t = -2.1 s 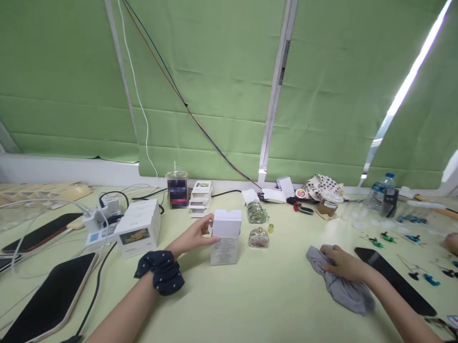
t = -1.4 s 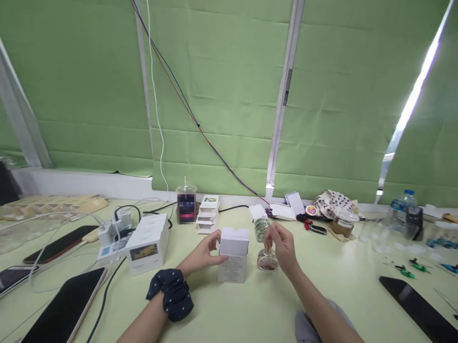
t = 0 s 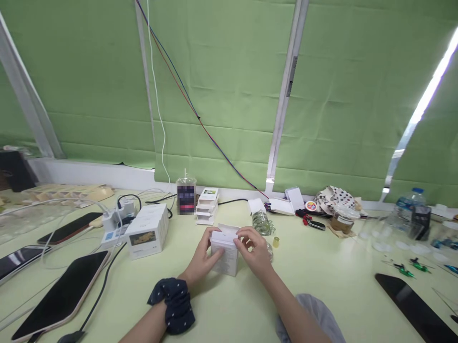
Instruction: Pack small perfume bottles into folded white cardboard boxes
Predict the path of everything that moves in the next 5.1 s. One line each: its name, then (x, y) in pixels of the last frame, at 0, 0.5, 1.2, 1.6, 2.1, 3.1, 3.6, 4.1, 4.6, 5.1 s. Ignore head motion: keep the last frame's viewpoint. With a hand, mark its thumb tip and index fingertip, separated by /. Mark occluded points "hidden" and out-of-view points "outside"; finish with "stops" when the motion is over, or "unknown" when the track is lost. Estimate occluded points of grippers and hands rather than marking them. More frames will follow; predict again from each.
white box with pink flower picture: (225, 252) (226, 252) (221, 242) (217, 238) (195, 258) (214, 240) (213, 238) stops
left hand: (223, 247)/(219, 234) (223, 245)/(217, 246) (213, 241)/(217, 237) (210, 234)/(208, 226) (203, 234)/(205, 236) (203, 235)/(204, 229) (204, 233)/(204, 229) (210, 236)/(201, 223) (267, 256)/(262, 237) (268, 253)/(266, 244)
right hand: (236, 240)/(235, 240) (237, 241)/(238, 242) (270, 219)/(267, 217) (274, 224)/(273, 226) (277, 232)/(276, 235) (281, 248)/(275, 243) (284, 256)/(278, 246) (279, 259)/(274, 251) (277, 257)/(273, 250) (278, 250)/(275, 246)

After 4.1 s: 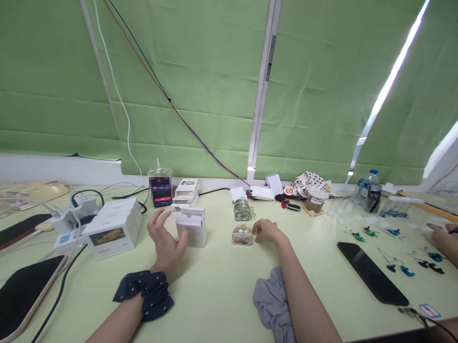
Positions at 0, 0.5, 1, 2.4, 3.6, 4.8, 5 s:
gold bottle cap: (255, 232) hidden hidden hidden (267, 227) (246, 215) (245, 216)
left hand: (186, 229)/(175, 217) (246, 242)/(241, 224) (247, 239)/(245, 231) (242, 234)/(244, 221) (243, 233)/(244, 223) (240, 235)/(237, 215) (241, 235)/(239, 214)
right hand: (258, 243)/(254, 236) (257, 241)/(253, 235) (257, 234)/(254, 231) (243, 224)/(244, 216) (265, 237)/(264, 229) (241, 222)/(242, 218) (240, 223)/(241, 221)

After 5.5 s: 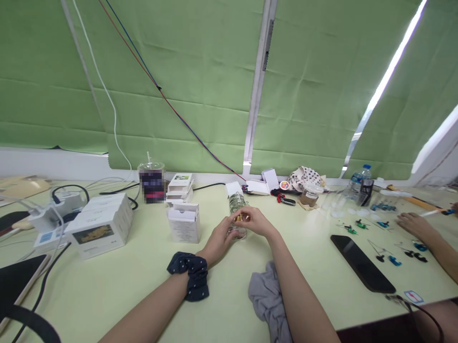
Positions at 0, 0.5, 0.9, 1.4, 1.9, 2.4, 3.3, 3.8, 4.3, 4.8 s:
white box with pink flower picture: (184, 224) (184, 224) (184, 224) (184, 224) (190, 225) (189, 226) (200, 230) (198, 234) (211, 239) (219, 242)
pinkish glass perfume bottle: (238, 231) (239, 230) (238, 230) (236, 231) (236, 231) (239, 235) (235, 237) (235, 236) (241, 205) (221, 212)
gold bottle cap: (240, 217) (240, 219) (241, 219) (238, 219) (238, 220) (240, 223) (238, 224) (237, 224) (253, 195) (235, 201)
left hand: (236, 231)/(239, 212) (237, 231)/(240, 216) (236, 231)/(240, 215) (209, 223)/(207, 212) (196, 224)/(188, 204) (192, 220)/(181, 209) (194, 220)/(192, 209) (188, 221)/(193, 220) (198, 229)/(209, 228) (210, 236)/(221, 231)
right hand: (235, 223)/(235, 220) (235, 226)/(237, 221) (234, 227)/(237, 222) (233, 229)/(237, 225) (236, 232)/(233, 225) (233, 234)/(232, 227) (239, 241)/(241, 235) (239, 238)/(243, 234) (245, 205)/(242, 205) (227, 214)/(227, 209)

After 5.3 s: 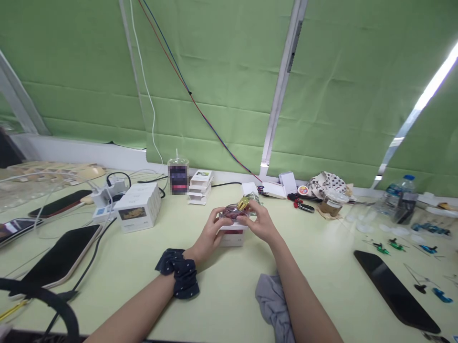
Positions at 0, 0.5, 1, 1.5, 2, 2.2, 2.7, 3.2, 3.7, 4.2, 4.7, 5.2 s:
gold bottle cap: (243, 204) (236, 207) (230, 211) (229, 217) hidden hidden hidden hidden hidden hidden hidden hidden
left hand: (222, 227)/(233, 224) (226, 227)/(230, 213) (226, 227)/(226, 211) (226, 227)/(232, 211) (224, 229)/(238, 222) (222, 228)/(239, 221) (226, 225)/(229, 213) (228, 224)/(231, 221) (226, 220)/(226, 205) (227, 220)/(228, 211) stops

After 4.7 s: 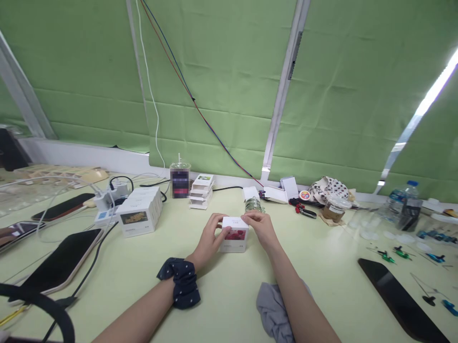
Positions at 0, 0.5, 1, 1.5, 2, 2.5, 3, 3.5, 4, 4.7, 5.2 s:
white box with pink flower picture: (234, 235) (233, 235) (234, 237) (234, 237) (193, 246) (130, 243) (131, 231) (133, 226) (134, 220) (136, 214) (133, 214)
left hand: (228, 225)/(230, 220) (228, 226)/(229, 220) (228, 227)/(230, 222) (235, 238)/(230, 224) (192, 245)/(189, 229) (136, 243)/(131, 224) (148, 239)/(143, 217) (151, 235)/(144, 214) (154, 229)/(146, 208) (154, 221)/(152, 202) (183, 210)/(194, 199)
right hand: (242, 217)/(243, 219) (241, 218)/(243, 220) (241, 220)/(243, 221) (241, 220)/(244, 222) (242, 219)/(242, 223) (237, 225)/(239, 229) (237, 227)/(239, 230) (235, 229)/(237, 233) (235, 229)/(237, 233) (234, 231)/(237, 235) (232, 234)/(236, 236)

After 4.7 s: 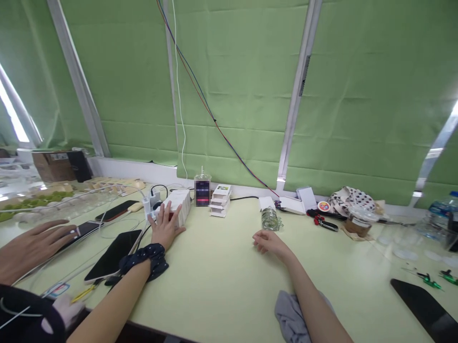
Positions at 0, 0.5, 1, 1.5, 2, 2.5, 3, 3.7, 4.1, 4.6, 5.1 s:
white box with green picture: (222, 191) (222, 191) (221, 189) (222, 205) (242, 230) (243, 232) (242, 232) (241, 234) (240, 232) stops
left hand: (183, 224)/(182, 207) (206, 215)/(216, 205) (210, 205)/(218, 199) (221, 221)/(224, 222) (245, 251)/(250, 245) (240, 242)/(243, 225) (240, 240)/(243, 226) (236, 262)/(243, 229) (237, 254)/(242, 230) (237, 247)/(243, 230) (238, 245)/(243, 231)
right hand: (252, 236)/(255, 241) (250, 239)/(254, 242) (250, 238)/(253, 240) (250, 236)/(253, 237) (251, 238)/(248, 229) (252, 239)/(250, 233) (248, 247)/(251, 240) (249, 259)/(251, 241) (247, 249)/(250, 241) (247, 245)/(250, 241) (247, 242)/(250, 241)

